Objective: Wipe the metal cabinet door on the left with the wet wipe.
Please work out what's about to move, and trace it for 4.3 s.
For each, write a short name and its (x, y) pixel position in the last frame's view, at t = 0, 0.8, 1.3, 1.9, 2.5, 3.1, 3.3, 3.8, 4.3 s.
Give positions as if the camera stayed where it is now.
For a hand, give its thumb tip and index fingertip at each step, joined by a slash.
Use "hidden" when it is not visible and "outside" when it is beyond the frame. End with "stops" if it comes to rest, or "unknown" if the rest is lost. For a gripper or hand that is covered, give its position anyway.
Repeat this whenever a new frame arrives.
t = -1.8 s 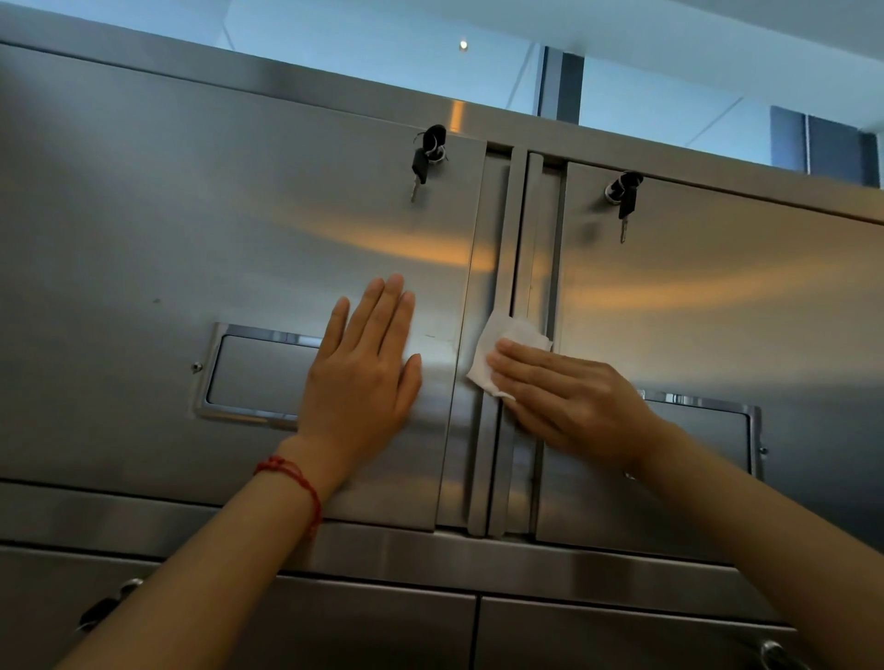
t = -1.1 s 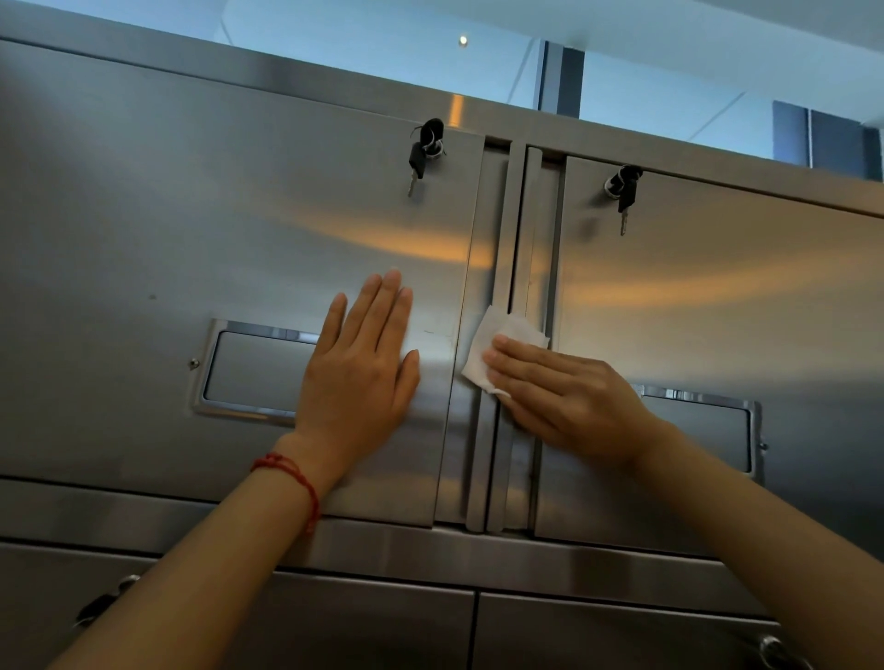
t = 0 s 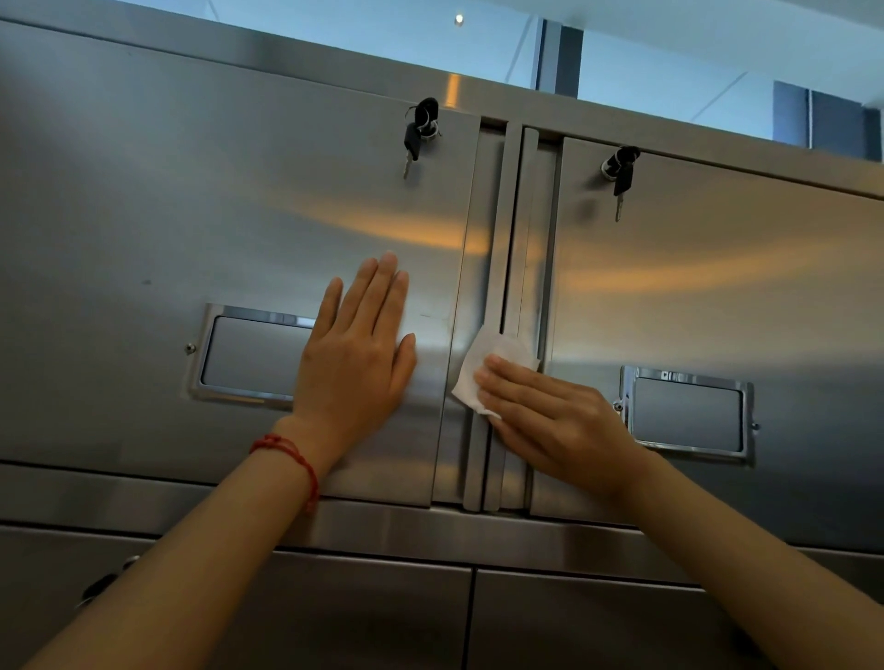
white wet wipe: (492, 370) (487, 395) (485, 402) (483, 424) (482, 431) (480, 458) (480, 403) (490, 311) (483, 382)
right hand: (492, 417)/(480, 391) (485, 442)/(474, 418) (484, 450)/(473, 425) (481, 473)/(470, 448) (479, 479)/(470, 452) (481, 503)/(469, 477) (483, 447)/(471, 423) (485, 353)/(476, 328) (479, 424)/(471, 398)

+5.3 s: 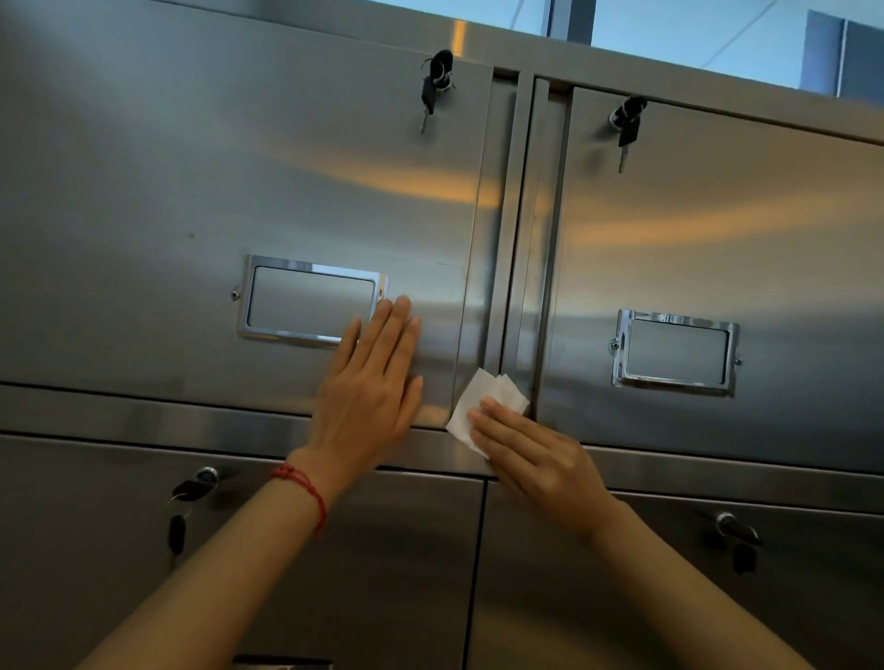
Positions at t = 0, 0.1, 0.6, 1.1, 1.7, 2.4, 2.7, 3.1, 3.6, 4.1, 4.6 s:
white wet wipe: (486, 409) (488, 412) (522, 462) (635, 574) outside outside outside outside outside outside outside
left hand: (419, 370)/(409, 315) (422, 387)/(413, 334) (461, 495)/(455, 432) (576, 622)/(547, 540) outside outside outside outside outside outside outside
right hand: (484, 448)/(474, 426) (482, 451)/(474, 426) (509, 503)/(510, 471) (631, 624)/(619, 579) outside outside outside outside outside outside outside

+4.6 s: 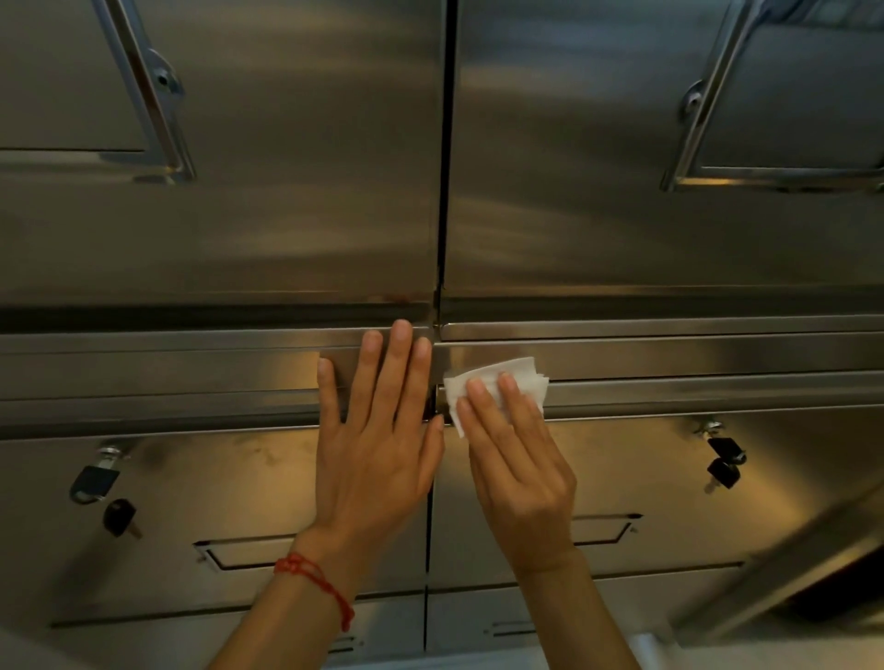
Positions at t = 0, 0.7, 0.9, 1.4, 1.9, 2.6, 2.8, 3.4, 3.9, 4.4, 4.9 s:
white wet wipe: (496, 392) (524, 393) (558, 392) (585, 391) (565, 392) (590, 392) (562, 390) (614, 391) (606, 391) (625, 390) (637, 389)
left hand: (438, 408)/(416, 333) (468, 487)/(451, 413) (477, 497)/(459, 425) (504, 490)/(489, 420) (509, 486)/(486, 421) (504, 493)/(488, 423) (503, 491)/(489, 423) (531, 489)/(523, 417) (554, 480)/(540, 416) stops
right hand: (473, 420)/(467, 390) (495, 422)/(493, 394) (529, 420)/(530, 393) (551, 419)/(556, 391) (531, 419)/(535, 393) (554, 416)/(561, 389) (528, 417)/(531, 392) (581, 416)/(589, 391) (575, 415)/(582, 390) (597, 412)/(605, 387) (605, 415)/(617, 388)

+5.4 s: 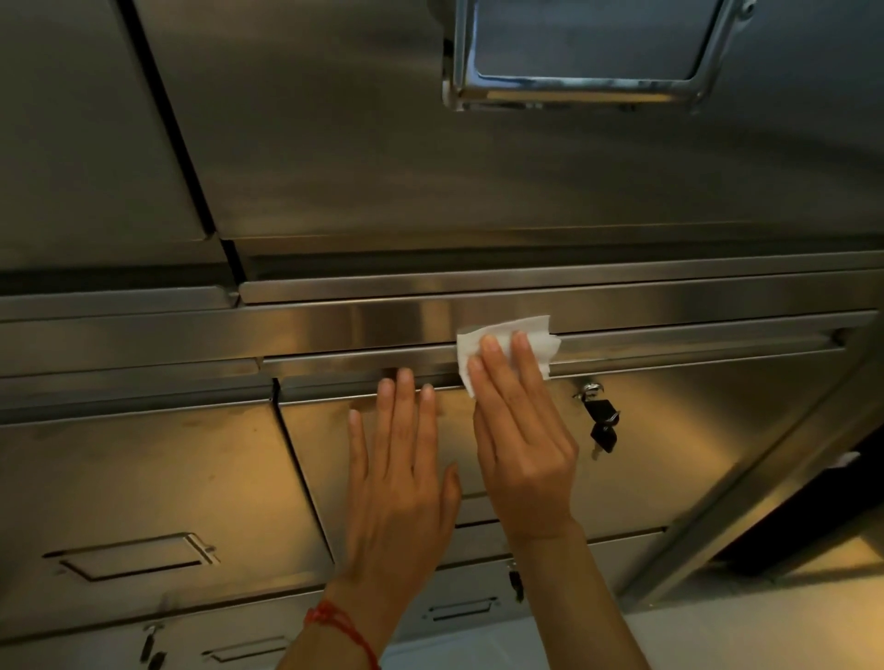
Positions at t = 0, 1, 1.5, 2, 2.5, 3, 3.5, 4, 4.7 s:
white wet wipe: (506, 352) (554, 351) (557, 351) (591, 347) (604, 344) (607, 338) (621, 336) (650, 335) (657, 338)
left hand: (445, 455)/(417, 384) (497, 447)/(465, 378) (535, 445)/(502, 375) (530, 444)/(503, 375) (537, 445)/(509, 374) (543, 443)/(511, 374) (548, 443)/(514, 374) (547, 442)/(513, 374) (569, 448)/(535, 378)
right hand: (477, 383)/(483, 352) (520, 380)/(527, 351) (517, 387)/(533, 355) (562, 377)/(567, 347) (582, 374)/(578, 345) (599, 370)/(587, 341) (624, 361)/(607, 342) (648, 358)/(631, 341) (654, 364)/(637, 346)

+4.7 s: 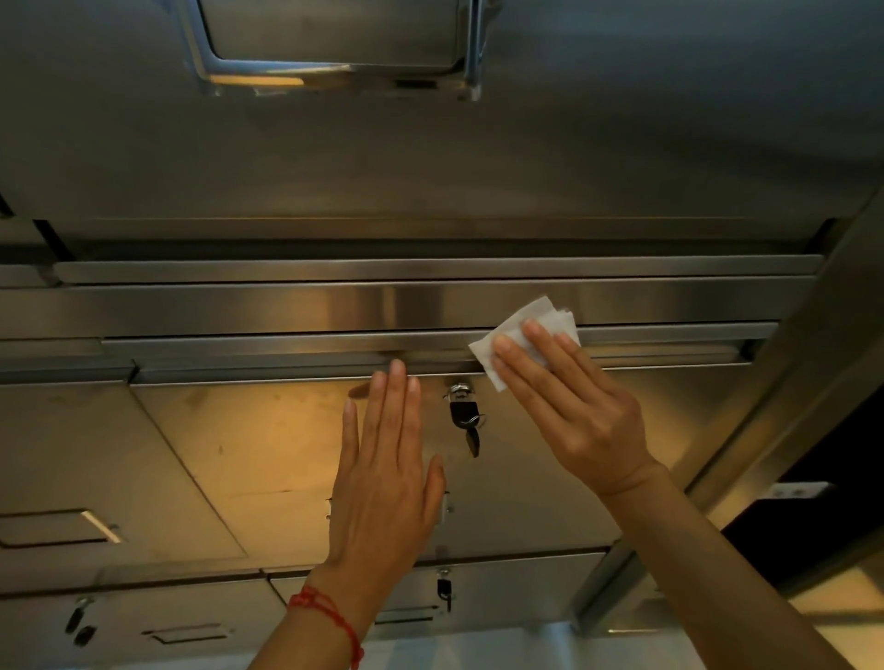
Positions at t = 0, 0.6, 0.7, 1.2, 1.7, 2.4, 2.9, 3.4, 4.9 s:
white wet wipe: (525, 340) (522, 341) (535, 341) (571, 343) (556, 352) (584, 358) (594, 353) (625, 350) (717, 349)
left hand: (435, 449)/(405, 376) (439, 444)/(405, 374) (438, 445)/(406, 375) (436, 445)/(404, 374) (441, 438)/(405, 373) (440, 438)/(406, 373) (438, 440)/(404, 374) (456, 441)/(420, 374) (551, 457)/(536, 381)
right hand: (525, 367)/(501, 347) (518, 367)/(497, 346) (530, 370)/(514, 347) (541, 369)/(550, 341) (522, 377)/(532, 350) (546, 382)/(561, 353) (565, 378)/(578, 350) (591, 373)/(606, 344) (692, 376)/(695, 347)

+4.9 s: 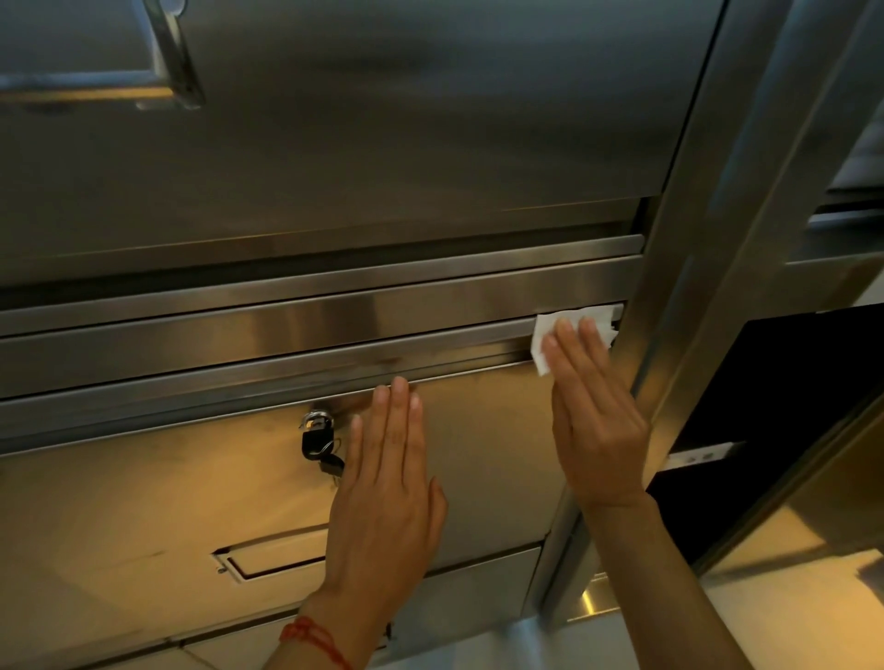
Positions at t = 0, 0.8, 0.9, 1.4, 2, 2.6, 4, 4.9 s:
white wet wipe: (573, 337) (503, 353) (485, 355) (561, 329) (542, 336) (432, 355) (216, 399) (55, 424)
left hand: (430, 471)/(405, 393) (423, 480)/(399, 402) (419, 483)/(397, 404) (428, 483)/(398, 403) (424, 486)/(403, 402) (341, 496)/(307, 410) (158, 536)/(136, 447) (46, 559)/(9, 466)
right hand: (553, 367)/(555, 337) (482, 381)/(482, 350) (467, 384)/(463, 353) (546, 356)/(545, 326) (522, 367)/(524, 335) (405, 391)/(413, 352) (202, 432)/(189, 394) (27, 460)/(30, 420)

